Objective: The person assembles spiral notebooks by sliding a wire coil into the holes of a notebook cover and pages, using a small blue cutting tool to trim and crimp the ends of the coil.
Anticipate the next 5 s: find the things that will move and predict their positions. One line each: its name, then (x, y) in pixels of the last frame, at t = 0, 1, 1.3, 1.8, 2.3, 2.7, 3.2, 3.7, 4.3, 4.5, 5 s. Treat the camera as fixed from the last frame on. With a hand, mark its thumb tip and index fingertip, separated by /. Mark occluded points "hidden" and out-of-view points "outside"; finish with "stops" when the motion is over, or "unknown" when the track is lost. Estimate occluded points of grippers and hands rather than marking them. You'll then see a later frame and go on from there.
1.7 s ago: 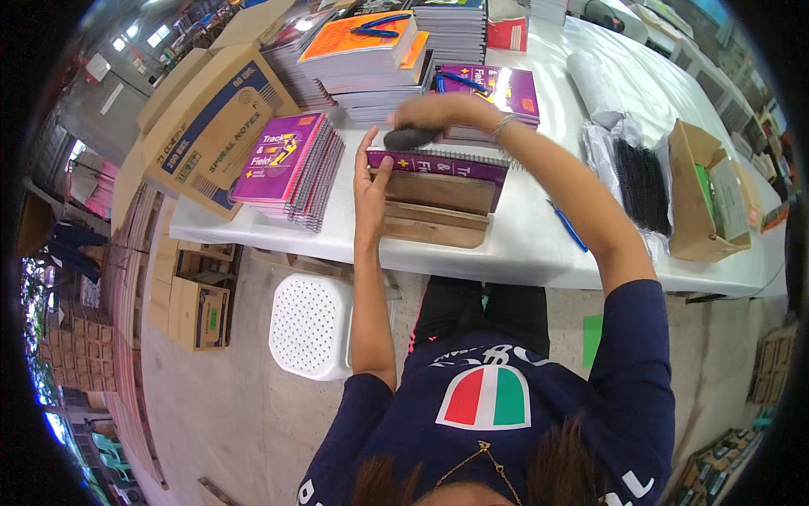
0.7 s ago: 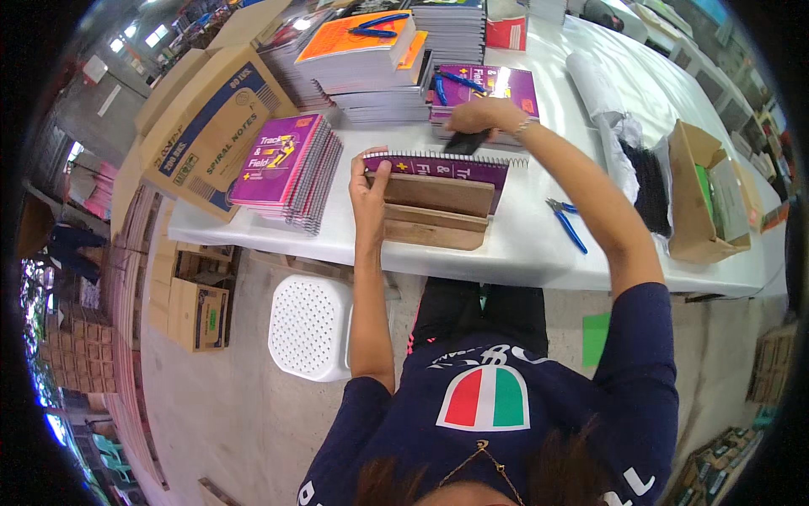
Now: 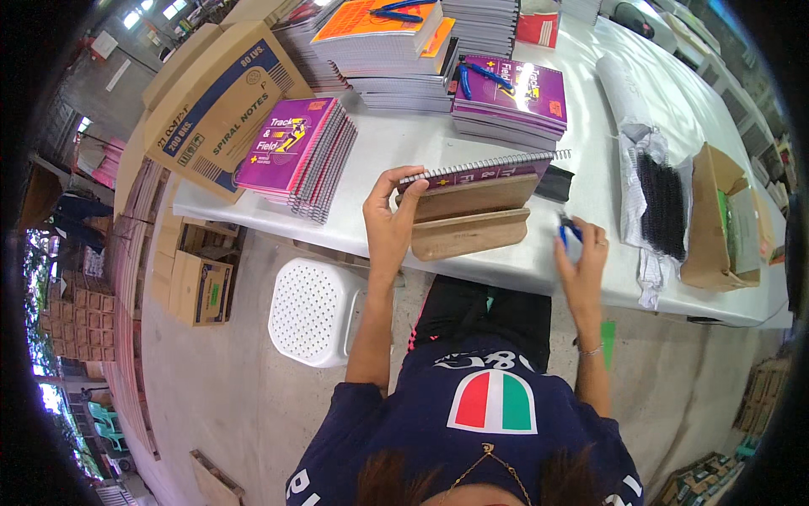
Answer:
purple spiral notebook: (480, 176) (487, 176) (486, 176) (273, 103) (302, 139) (297, 142) (295, 140) (286, 141) stops
purple spiral notebook: (512, 87) (512, 87) (512, 87) (512, 87) (512, 87) (512, 87) (516, 89) (549, 47) (579, 147) (551, 161) (440, 172)
blue-handled cutting pliers: (569, 230) (443, 235) (513, 225) (580, 227) (583, 220) (583, 231) stops
slotted wooden stand: (470, 219) (495, 211) (471, 218) (467, 212) (467, 212) (467, 212) (467, 212) (467, 212) (467, 212) (467, 212) (446, 210)
left hand: (424, 181)/(420, 173) (415, 192)/(421, 173) (418, 190)/(421, 170) (195, 56)/(213, 33) (320, 96)/(325, 84) (291, 132)/(286, 113) (278, 128)/(274, 107) (309, 173)/(289, 134) (372, 223)/(353, 190) (389, 214)/(368, 181) (404, 184)/(374, 141)
right hand: (560, 242)/(574, 220) (446, 207)/(425, 214) (506, 233)/(509, 208) (578, 231)/(582, 214) (587, 229)/(590, 213) (584, 132)/(584, 117) (560, 100)/(564, 101) (583, 78)/(590, 68) (595, 172)/(600, 155) (576, 177)/(579, 159) (653, 205)/(667, 186)

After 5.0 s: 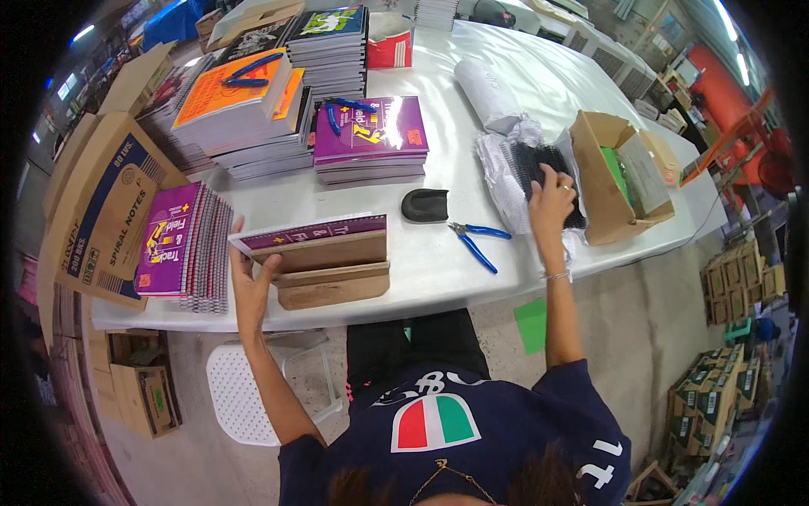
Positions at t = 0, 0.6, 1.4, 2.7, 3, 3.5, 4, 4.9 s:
purple spiral notebook: (312, 234) (319, 233) (308, 230) (313, 236) (300, 235) (304, 231) (295, 224) (292, 230)
black rubber pad: (425, 205) (425, 205) (425, 205) (425, 205) (425, 205) (414, 193) (399, 196) (369, 223)
slotted wooden stand: (329, 269) (313, 279) stops
black spiral coil: hidden hidden (445, 218) (442, 215) (407, 229) (421, 226) (417, 226) (421, 233)
left hand: (283, 257)/(245, 220) (279, 244)/(224, 222) (389, 220)/(363, 214) (382, 238)/(373, 219) (385, 235)/(384, 219) (398, 227)/(385, 216) (396, 226)/(373, 211) (372, 233)/(347, 197)
right hand: (536, 188)/(546, 166) (552, 194)/(557, 192) (415, 214)/(412, 202) (416, 231)/(400, 230) (404, 228)/(401, 220) (428, 217)/(397, 175) (424, 163)/(381, 165) (383, 226)/(355, 212)

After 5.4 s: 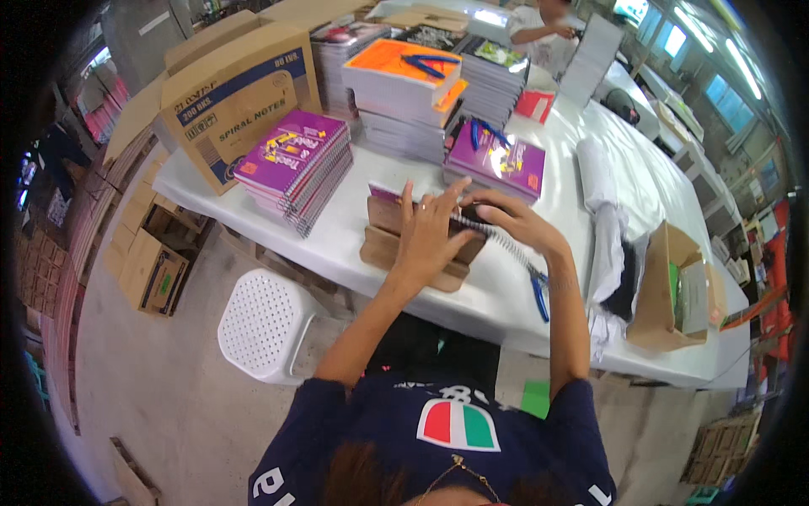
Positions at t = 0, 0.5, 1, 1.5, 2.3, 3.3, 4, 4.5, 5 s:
purple spiral notebook: (417, 206) (438, 215) (443, 213) (452, 213) (451, 209) (445, 207) (435, 204) stops
black rubber pad: (475, 213) (480, 200) (482, 208) hidden hidden hidden (425, 169) (450, 169) (451, 165)
black spiral coil: (503, 242) (497, 225) (487, 219) (485, 217) (466, 199) (454, 197) (462, 197) (454, 199) (455, 204)
left hand: (473, 234)/(466, 177) (460, 224)/(443, 191) (450, 215)/(422, 194) (451, 213)/(427, 190) (439, 204)/(415, 180) (418, 197)/(408, 178) (397, 188)/(389, 164) (397, 191)/(390, 175) (396, 192)/(389, 179)
right hand: (475, 212)/(464, 203) (466, 209)/(462, 201) (466, 204)/(463, 202) (461, 204)/(449, 199) (471, 203)/(468, 190) (445, 197)/(453, 184) (410, 153)/(407, 160) (442, 150)/(419, 146) (458, 141)/(424, 148)

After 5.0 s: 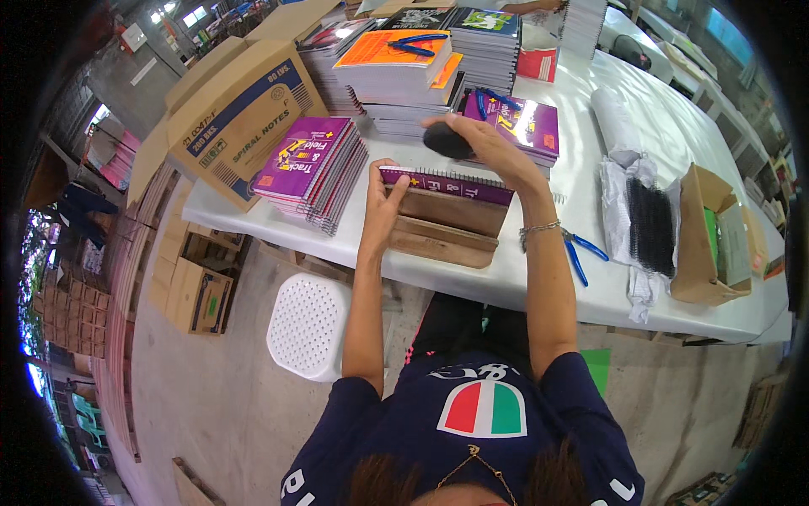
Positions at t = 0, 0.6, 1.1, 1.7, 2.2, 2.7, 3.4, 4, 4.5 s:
purple spiral notebook: (301, 157) (301, 157) (301, 157) (301, 157) (301, 157) (301, 157) (301, 157) (330, 126) (300, 162)
purple spiral notebook: (449, 186) (438, 190) (435, 187) (422, 182) (464, 191) (462, 197) (474, 193) hidden hidden
black rubber pad: (447, 140) (428, 165) (412, 158) (404, 159) (553, 194) stops
blue-handled cutting pliers: (578, 252) (578, 252) (578, 252) (578, 252) (578, 252) (495, 233) (424, 242) (592, 245) (587, 256)
slotted wooden stand: (445, 229) (445, 229) (445, 229) (445, 229) (466, 231) (460, 237) (489, 234) (470, 235) (470, 235)
black spiral coil: (468, 178) (474, 187) (458, 180) (448, 178) (465, 179) (467, 186) (473, 183) hidden hidden
left hand: (406, 178)/(397, 167) (407, 179)/(396, 169) (409, 179)/(396, 154) (404, 175)/(386, 145) (418, 192)/(409, 176) (418, 200)/(417, 188) (410, 207)/(419, 188) (264, 146)/(266, 138) (251, 174)/(251, 175)
right hand: (449, 115)/(420, 130) (422, 154)/(422, 160) (409, 145)/(405, 152) (402, 145)/(408, 150) (552, 193)/(561, 178) (495, 241)/(504, 215) (417, 227)/(415, 216) (592, 246)/(593, 232) (576, 158)/(579, 147)

